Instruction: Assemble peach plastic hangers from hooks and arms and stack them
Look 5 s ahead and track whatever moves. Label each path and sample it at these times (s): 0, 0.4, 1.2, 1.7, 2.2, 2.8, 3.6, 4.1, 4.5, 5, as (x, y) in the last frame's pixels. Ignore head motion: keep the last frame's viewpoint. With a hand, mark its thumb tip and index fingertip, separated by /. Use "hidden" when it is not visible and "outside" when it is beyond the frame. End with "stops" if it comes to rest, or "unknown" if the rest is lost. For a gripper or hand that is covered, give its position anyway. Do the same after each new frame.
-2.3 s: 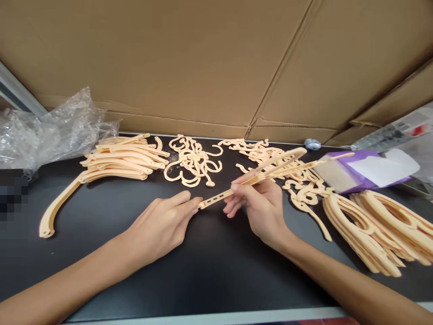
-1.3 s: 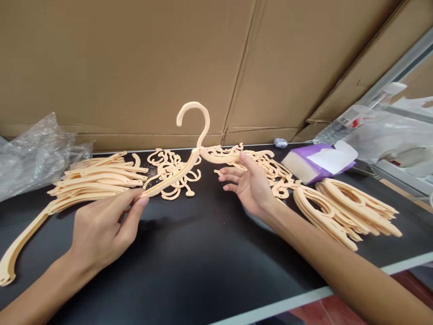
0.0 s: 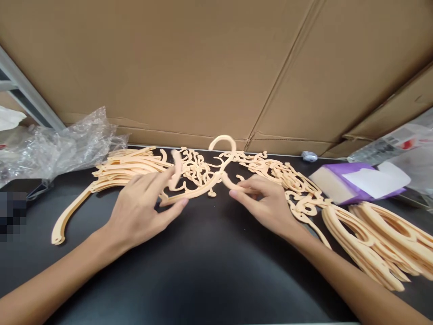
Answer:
peach folding hanger: (222, 170) (222, 170) (198, 198) (198, 242) (196, 247) (203, 240) (392, 241) (379, 236) (367, 238) (367, 238)
left hand: (181, 196)/(176, 175) (180, 193)/(174, 169) (168, 176)/(168, 185) (194, 214)/(199, 213) (197, 223)/(203, 222) (195, 220)/(198, 210) (195, 220)/(199, 213) (194, 219)/(199, 213) (183, 207)/(189, 203) (178, 204)/(185, 201)
right hand: (231, 190)/(235, 192) (232, 188)/(234, 191) (219, 212)/(223, 198) (206, 262)/(207, 232) (214, 263)/(209, 238) (212, 268)/(201, 215) (382, 253)/(396, 240) (370, 245)/(381, 244) (262, 212)/(261, 206) (229, 204)/(220, 206)

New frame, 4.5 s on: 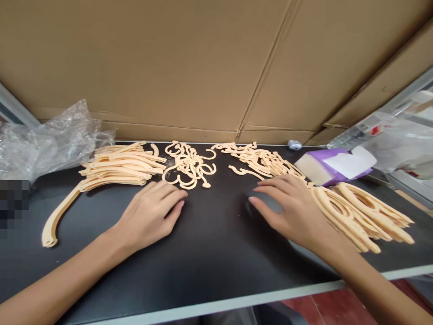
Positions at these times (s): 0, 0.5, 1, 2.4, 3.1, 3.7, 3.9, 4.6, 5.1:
peach hanger hook: (205, 179) (207, 186) (208, 199) (222, 168) (223, 169) (218, 179) (216, 180) (212, 182) (211, 185)
peach hanger arm: (61, 209) (61, 209) (61, 209) (185, 217) (190, 226) (187, 205) (186, 206) (182, 206) (182, 207)
left hand: (179, 200)/(184, 196) (174, 197)/(180, 194) (162, 198)/(172, 195) (190, 205)/(182, 210) (205, 223)/(195, 230) (205, 211)/(202, 216) (205, 211)/(202, 217) (202, 210)/(201, 218) (206, 212)/(203, 217)
right hand: (253, 198)/(252, 192) (223, 193)/(214, 196) (224, 193)/(216, 196) (220, 191)/(219, 190) (220, 191)/(218, 191) (214, 203)/(213, 205) (213, 203)/(213, 206) (211, 204)/(211, 210) (211, 203)/(212, 211)

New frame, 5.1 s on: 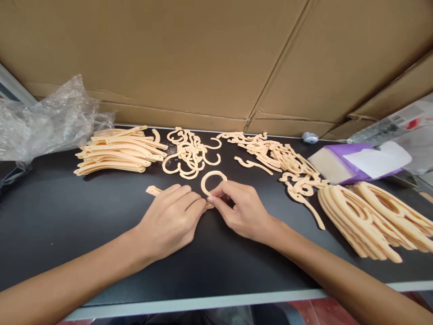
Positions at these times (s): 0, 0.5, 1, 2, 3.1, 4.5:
peach hanger hook: (213, 176) (216, 176) (219, 170) (227, 184) (215, 156) (206, 160)
peach hanger arm: (180, 199) (178, 194) (173, 191) (179, 196) (178, 189) (170, 189)
peach hanger arm: hidden hidden hidden hidden (183, 159) (229, 175)
left hand: (205, 205)/(202, 210) (199, 199)/(203, 197) (194, 195)/(205, 189) (191, 200)/(206, 197) (191, 193)/(201, 190) (193, 190)/(196, 187)
right hand: (212, 196)/(212, 204) (215, 192)/(210, 196) (255, 155)/(251, 160) (227, 178)/(222, 174) (201, 152)/(201, 153) (223, 186)/(215, 160)

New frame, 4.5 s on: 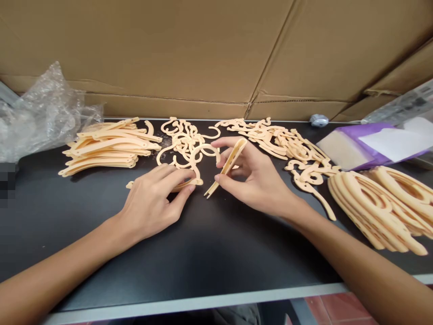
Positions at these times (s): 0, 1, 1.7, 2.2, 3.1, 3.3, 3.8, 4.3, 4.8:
peach hanger hook: (202, 151) (185, 204) (187, 194) (188, 193) (202, 164) (186, 153) (185, 153) (184, 156) (181, 158)
peach hanger arm: (164, 184) (159, 193) (159, 194) (158, 195) (158, 191) (156, 193) (150, 192) (151, 195) (150, 196)
peach hanger arm: (227, 166) (239, 172) (238, 175) (237, 176) (222, 180) (222, 210) (215, 194) (219, 194) (218, 196)
left hand: (189, 185)/(193, 181) (190, 192)/(192, 194) (189, 188)/(191, 191) (184, 188)/(189, 190) (187, 185)/(183, 164) (187, 183)/(182, 161) (178, 175)/(182, 175) (186, 186)/(193, 185) (191, 189)/(198, 187)
right hand: (221, 179)/(211, 150) (220, 175)/(219, 183) (219, 176)/(220, 183) (221, 175)/(219, 184) (281, 113)/(271, 129) (237, 145)/(241, 161) (229, 154)/(248, 174) (236, 148)/(256, 168) (235, 152)/(243, 163)

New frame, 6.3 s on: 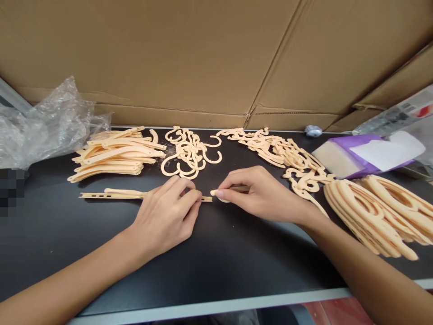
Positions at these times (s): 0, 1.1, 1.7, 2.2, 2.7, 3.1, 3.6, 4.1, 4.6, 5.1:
peach hanger hook: (120, 191) (115, 181) (121, 171) (122, 169) (173, 49) (110, 78) (300, 225) (279, 123) (174, 165) (159, 173)
peach hanger arm: (112, 196) (108, 198) (103, 210) (115, 195) (133, 119) (52, 126) (251, 165) (251, 165) (212, 199) (200, 207)
peach hanger arm: (179, 198) (181, 197) (178, 196) (180, 195) (205, 140) (159, 177) (194, 216) (191, 147) (131, 231) (111, 233)
notched peach hanger extension: (231, 190) (229, 195) (224, 196) (229, 198) (263, 163) (215, 211) (101, 306) (112, 115) (60, 259) (27, 261)
left hand: (196, 199)/(197, 202) (196, 198)/(199, 201) (195, 198)/(196, 204) (196, 199)/(202, 200) (195, 197)/(201, 186) (183, 181)/(188, 181) (192, 250)/(172, 249) (204, 199)/(188, 242) (203, 218)/(217, 203) (195, 207)/(206, 201)
right hand: (217, 194)/(218, 201) (219, 196)/(215, 203) (220, 197)/(221, 207) (221, 193)/(222, 203) (239, 158)/(235, 162) (211, 205)/(200, 200) (232, 169)/(228, 141) (232, 164)/(234, 176) (213, 198)/(206, 191) (265, 157)/(269, 164)

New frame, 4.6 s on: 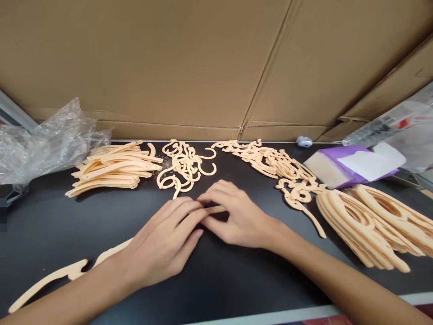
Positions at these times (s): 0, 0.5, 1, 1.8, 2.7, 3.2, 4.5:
peach hanger hook: (169, 179) (155, 187) (147, 191) (140, 186) (123, 209) (130, 194) (126, 195)
peach hanger arm: (206, 211) (194, 219) (184, 223) (178, 224) stops
peach hanger arm: (125, 246) (106, 248) (97, 256) (92, 258) (102, 223) (102, 221) (100, 234)
notched peach hanger extension: (55, 275) (25, 277) (13, 288) (2, 303) (32, 224) (31, 219) (25, 242)
notched peach hanger extension: hidden hidden hidden hidden (267, 164) (246, 166) (226, 215)
left hand: (197, 231)/(210, 216) (189, 220)/(201, 214) (191, 223)/(198, 225) (195, 223)/(193, 229) (191, 221)/(195, 227) (190, 221)/(197, 226) (195, 224)/(199, 227)
right hand: (207, 211)/(201, 204) (259, 168)/(263, 175) (263, 168)/(263, 173) (255, 165)/(257, 168) (272, 163)/(265, 162) (245, 169)/(241, 171) (219, 217)/(235, 228)

